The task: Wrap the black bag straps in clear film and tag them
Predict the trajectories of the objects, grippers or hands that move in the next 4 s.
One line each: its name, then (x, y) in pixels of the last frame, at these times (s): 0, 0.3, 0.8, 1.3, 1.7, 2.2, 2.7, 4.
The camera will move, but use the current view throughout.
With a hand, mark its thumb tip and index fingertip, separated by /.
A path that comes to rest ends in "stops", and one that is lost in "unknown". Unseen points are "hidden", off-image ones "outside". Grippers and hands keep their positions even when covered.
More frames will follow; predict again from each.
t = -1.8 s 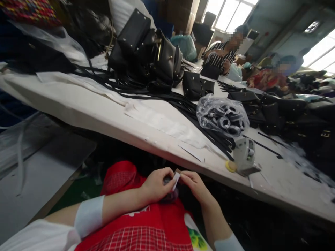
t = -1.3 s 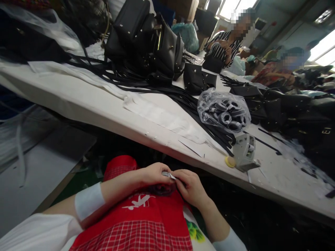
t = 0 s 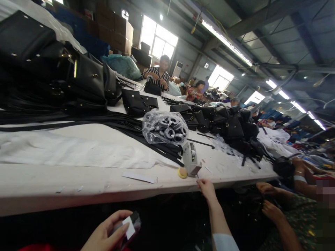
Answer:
coiled film-wrapped black strap with white tag: (128, 229) (123, 219) (106, 228) (97, 226) (98, 221) (112, 200) (110, 199) (147, 136)
small piece of clear tape: (198, 179) (146, 202) (108, 233) hidden hidden hidden hidden hidden
left hand: (130, 221)/(131, 217) (126, 220)/(127, 212) (112, 224)/(116, 214) (105, 225)/(110, 217) (105, 227)/(110, 214) (109, 218)/(118, 199) (109, 214)/(112, 198) (66, 216)/(74, 207)
right hand: (196, 179)/(197, 184) (151, 204)/(150, 209) (116, 227)/(120, 239) (103, 232)/(103, 239) (101, 231)/(99, 222) (115, 214)/(111, 204) (120, 210)/(116, 192) (141, 142)/(140, 144)

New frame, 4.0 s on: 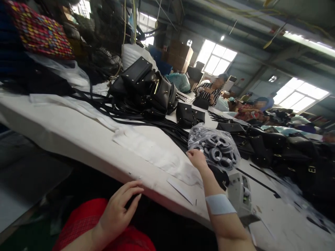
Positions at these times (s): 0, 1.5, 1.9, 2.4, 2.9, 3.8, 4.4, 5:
pair of translucent film sleeves: hidden (168, 157) (172, 160) hidden hidden (161, 246) (147, 210) (153, 216)
left hand: (139, 198)/(143, 193) (137, 217)/(138, 219) (141, 221)/(142, 226) (134, 185)/(137, 171) (131, 240)/(140, 204) outside/(156, 242) (145, 185)/(147, 195) (156, 225)/(159, 236)
right hand: (189, 154)/(188, 155) (197, 179)/(196, 180) (200, 183)/(199, 180) unknown

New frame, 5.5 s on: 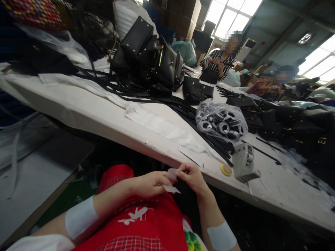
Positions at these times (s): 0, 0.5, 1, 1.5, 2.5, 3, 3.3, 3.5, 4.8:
pair of translucent film sleeves: (171, 181) (173, 187) (175, 188) (175, 177) (175, 184) (172, 174) (172, 172) (171, 174) hidden
left hand: (174, 190)/(171, 199) (175, 186)/(171, 196) (174, 186)/(175, 195) (179, 183)/(181, 189) (175, 190)/(170, 201) (176, 181)/(178, 189) (176, 181)/(171, 192) (176, 183)/(170, 191) unknown
right hand: (175, 173)/(178, 175) (175, 175)/(174, 174) (178, 173)/(180, 172) (222, 170)/(227, 167) (175, 178)/(182, 182) (181, 172)/(180, 170) (176, 178)/(174, 180) (173, 179)/(175, 183) (181, 109)/(183, 105)

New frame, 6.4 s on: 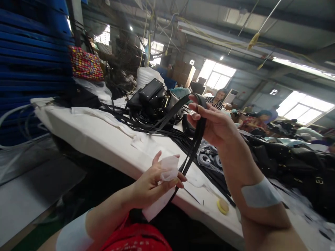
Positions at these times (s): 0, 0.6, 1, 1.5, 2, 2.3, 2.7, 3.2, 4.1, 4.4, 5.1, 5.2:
pair of translucent film sleeves: (164, 183) (155, 201) (151, 200) (154, 193) (156, 204) (158, 206) (157, 207) (154, 214) (143, 227) (152, 212) (161, 200) (160, 202)
pair of long black bag straps: (193, 101) (182, 170) (190, 180) (193, 183) (193, 184) (184, 185) (189, 182) (189, 181) (186, 189) (188, 185) (186, 183) (189, 183)
left hand: (177, 182)/(183, 193) (162, 199)/(162, 212) (154, 206)/(153, 223) (158, 204)/(158, 215) (159, 213)/(157, 233) (158, 215)/(158, 231) (160, 214)/(155, 231) (161, 211)/(157, 231) (151, 221)/(147, 242) (157, 208)/(152, 226) (168, 200)/(165, 213) (165, 206)/(162, 214)
right hand: (196, 108)/(195, 99) (161, 182)/(157, 184) (185, 176)/(182, 175) (179, 181)/(174, 182) (180, 185)/(173, 184) (163, 200)/(158, 199) (181, 180)/(178, 182) (175, 187)/(174, 188) (173, 194)/(167, 199) (178, 187)/(173, 190) (177, 184)/(171, 190) (186, 182)/(180, 193)

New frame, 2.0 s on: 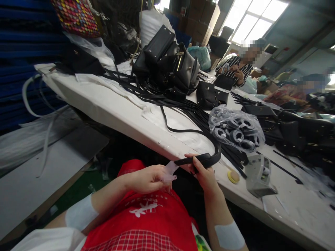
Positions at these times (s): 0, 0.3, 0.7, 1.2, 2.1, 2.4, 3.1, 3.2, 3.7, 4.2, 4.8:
pair of translucent film sleeves: (169, 174) (171, 174) (170, 175) (168, 180) (158, 189) (166, 178) (174, 169) (172, 170) (178, 174) (179, 165) (171, 171)
pair of long black bag straps: (208, 158) (199, 158) (204, 156) (204, 155) (200, 161) (203, 159) (200, 156) (203, 156) (208, 160) (202, 152) (202, 155)
left hand: (173, 182)/(171, 197) (172, 182)/(171, 193) (174, 182)/(169, 193) (174, 179)/(171, 193) (165, 186)/(162, 199) (170, 176)/(166, 188) (181, 170)/(178, 179) (178, 174)/(175, 180) (178, 184)/(177, 190) (182, 168)/(181, 178) (179, 167)/(179, 165)
right hand: (194, 158)/(186, 156) (176, 170)/(171, 168) (195, 153)/(191, 154) (188, 159)/(187, 159) (185, 165)/(180, 168) (192, 159)/(185, 161) (190, 157)/(183, 161) (201, 155)/(193, 165) (202, 159)/(193, 164) (194, 159)/(189, 162) (201, 150)/(194, 158)

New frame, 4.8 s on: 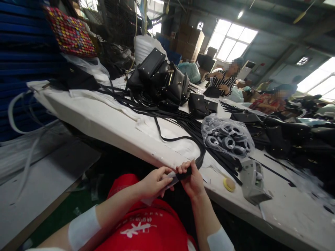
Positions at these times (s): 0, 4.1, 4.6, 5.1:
pair of long black bag straps: (196, 165) (238, 145) (251, 126) (284, 76)
right hand: (194, 160)/(188, 169) (231, 135)/(219, 140) unknown

